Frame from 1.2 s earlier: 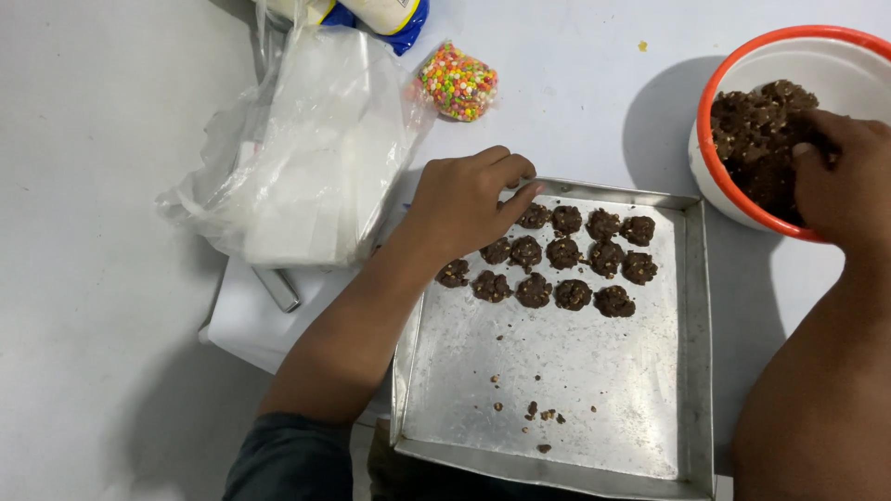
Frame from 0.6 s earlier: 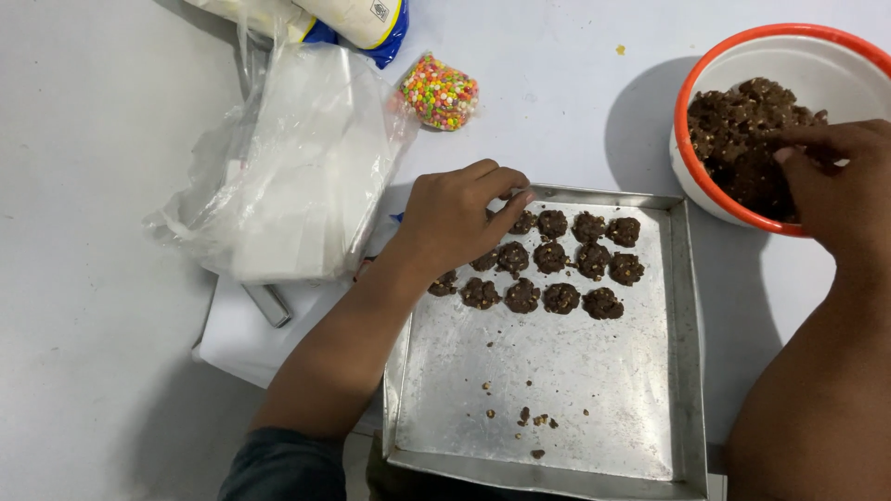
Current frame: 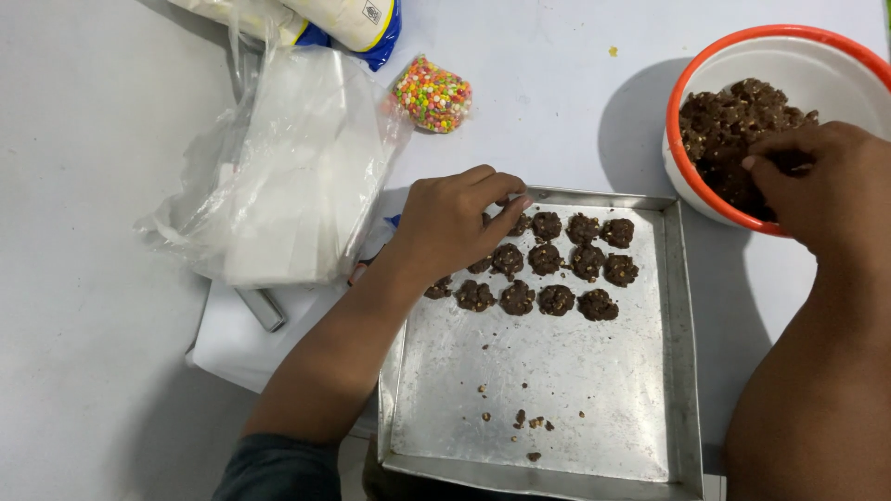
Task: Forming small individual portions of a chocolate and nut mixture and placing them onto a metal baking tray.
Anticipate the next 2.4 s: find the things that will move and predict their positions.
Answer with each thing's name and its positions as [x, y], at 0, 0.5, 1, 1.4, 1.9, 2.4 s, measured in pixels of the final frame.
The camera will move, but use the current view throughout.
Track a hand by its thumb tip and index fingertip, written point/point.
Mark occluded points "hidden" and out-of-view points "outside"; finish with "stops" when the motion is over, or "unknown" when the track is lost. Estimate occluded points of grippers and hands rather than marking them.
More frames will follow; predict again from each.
small clump of chocolate nut mixture: [784, 161] [783, 158] [781, 156] [708, 142] [704, 145] [711, 134]
right hand: [757, 161]/[753, 148] [751, 160]/[759, 142] [760, 153]/[756, 135] [710, 150]/[684, 117] [709, 156]/[676, 139] [707, 136]/[680, 125]

